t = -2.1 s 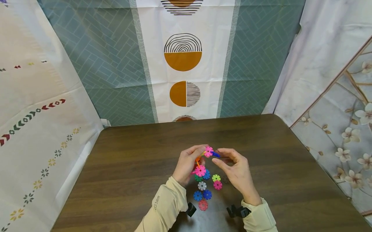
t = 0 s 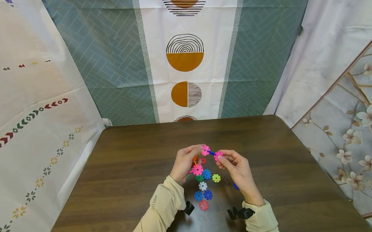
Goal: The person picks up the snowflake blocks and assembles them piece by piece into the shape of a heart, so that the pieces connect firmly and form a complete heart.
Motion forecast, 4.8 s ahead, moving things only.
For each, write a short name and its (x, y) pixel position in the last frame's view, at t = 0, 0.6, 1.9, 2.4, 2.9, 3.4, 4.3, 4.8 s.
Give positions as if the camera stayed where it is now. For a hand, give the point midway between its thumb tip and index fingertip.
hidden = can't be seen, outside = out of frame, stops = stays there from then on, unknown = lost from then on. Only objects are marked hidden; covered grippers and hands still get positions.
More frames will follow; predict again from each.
multicolored snowflake block assembly: (199, 157) (199, 158) (207, 140) (202, 142) (198, 143) (191, 144) (187, 144) (186, 144)
pink snowflake block: (219, 156) (220, 157) (223, 152) (212, 156) (199, 165) (194, 165) (192, 164) (191, 165)
left hand: (202, 147) (203, 151) (189, 142) (196, 137) (194, 142) (185, 141) stops
right hand: (217, 156) (218, 156) (222, 154) (211, 160) (197, 170) (207, 165) (232, 179) (231, 180)

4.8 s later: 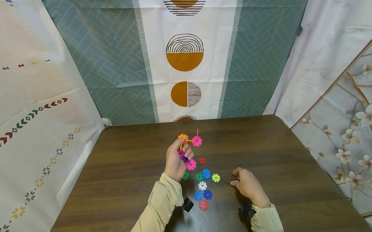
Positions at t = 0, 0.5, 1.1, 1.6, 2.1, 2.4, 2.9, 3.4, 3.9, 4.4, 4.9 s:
dark blue snowflake block: (238, 180) (215, 170) (200, 170) (200, 170) (201, 171) (202, 171) (203, 171) (204, 171) (201, 170) (195, 170) (197, 173)
left hand: (183, 140) (182, 140) (183, 141) (185, 140) (186, 142) (186, 144) (189, 142) (190, 141) (192, 141) (188, 139) (191, 140)
right hand: (231, 180) (212, 171) (198, 175) (197, 175) (198, 175) (197, 175) (199, 174) (199, 173) (198, 173) (207, 170) (215, 179)

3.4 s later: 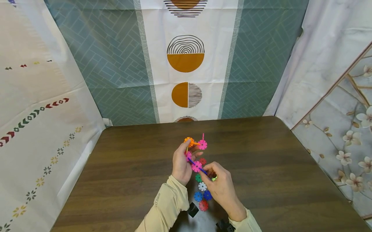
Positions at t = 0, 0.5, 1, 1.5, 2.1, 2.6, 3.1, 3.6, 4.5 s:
dark blue snowflake block: (204, 171) (202, 170) (196, 170) (197, 173) hidden hidden hidden hidden hidden
lime green snowflake block: (214, 179) (214, 179) (214, 179) (214, 179) (217, 176) (220, 158) (222, 143) (218, 141) (215, 143)
left hand: (190, 141) (193, 141) (189, 139) (192, 141) (197, 144) (197, 145) (201, 147) stops
right hand: (199, 174) (198, 174) (207, 170) (215, 179) (215, 178) (220, 159) (222, 141) (218, 139) (214, 140)

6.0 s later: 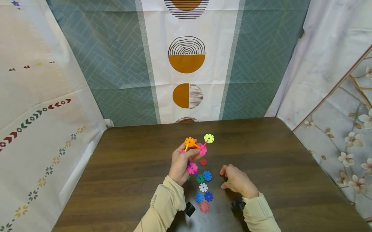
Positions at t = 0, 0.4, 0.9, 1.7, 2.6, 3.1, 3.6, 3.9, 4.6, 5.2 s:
multicolored snowflake block assembly: (192, 150) (190, 148) (189, 148) (189, 148) (193, 151) (197, 154) (199, 155) stops
pink snowflake block: (192, 168) (191, 167) (191, 167) (190, 167) (192, 169) (192, 173) (193, 174) (194, 175) stops
dark blue snowflake block: (196, 175) (197, 174) (196, 173) (195, 174) (195, 179) (195, 182) (195, 184) stops
lime green snowflake block: (209, 139) (206, 135) (204, 135) (204, 136) (211, 140) (216, 147) (219, 149) (220, 150) (222, 150) (221, 147)
brown snowflake block: (226, 181) (226, 181) (223, 179) (217, 154) (218, 145) (223, 152) (226, 154) (227, 154) (230, 154) (227, 151)
left hand: (196, 145) (194, 143) (192, 142) (192, 143) (197, 146) (201, 150) (204, 152) (205, 153) (209, 154) (206, 150)
right hand: (220, 182) (221, 182) (217, 179) (213, 155) (217, 146) (220, 147) (221, 151) (222, 151) (225, 153) (224, 148)

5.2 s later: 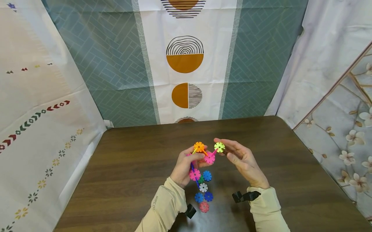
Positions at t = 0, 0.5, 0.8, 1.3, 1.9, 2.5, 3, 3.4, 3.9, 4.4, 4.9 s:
multicolored snowflake block assembly: (200, 155) (197, 156) (195, 156) (192, 157) (189, 158) (186, 161) (187, 161) (187, 162) stops
pink snowflake block: (195, 175) (195, 176) (193, 177) (192, 177) (192, 177) (189, 182) (189, 183) (189, 183) stops
dark blue snowflake block: (196, 183) (197, 185) (196, 186) (196, 186) (197, 185) (195, 190) (195, 191) stops
lime green snowflake block: (220, 147) (217, 147) (213, 147) (209, 144) (203, 141) (200, 143) (199, 144) (199, 144) (200, 145) stops
brown snowflake block: (225, 151) (222, 151) (219, 149) (216, 146) (210, 144) (208, 146) (208, 146) (208, 146) stops
light blue snowflake block: (207, 175) (207, 175) (207, 175) (207, 175) (207, 175) (208, 174) (211, 168) (214, 160) (217, 150) stops
left hand: (204, 151) (199, 146) (197, 146) (195, 145) (192, 143) (192, 143) (192, 144) (192, 144) (194, 143) (195, 144) (197, 145)
right hand: (222, 148) (220, 147) (216, 147) (218, 144) (203, 176) (207, 173) (210, 168) (213, 159) (216, 147) stops

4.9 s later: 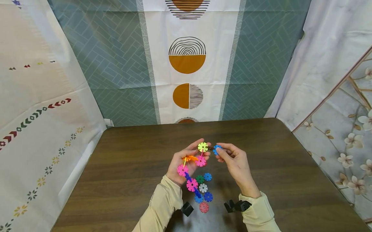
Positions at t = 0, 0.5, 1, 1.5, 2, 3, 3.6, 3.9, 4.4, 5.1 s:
light blue snowflake block: (208, 177) (208, 177) (208, 177) (208, 177) (207, 176) (221, 148) (221, 149) (222, 149) (224, 148) (218, 150)
right hand: (215, 148) (216, 149) (217, 147) (209, 163) (205, 177) (218, 151) (219, 150) (219, 149) (223, 149) (216, 152)

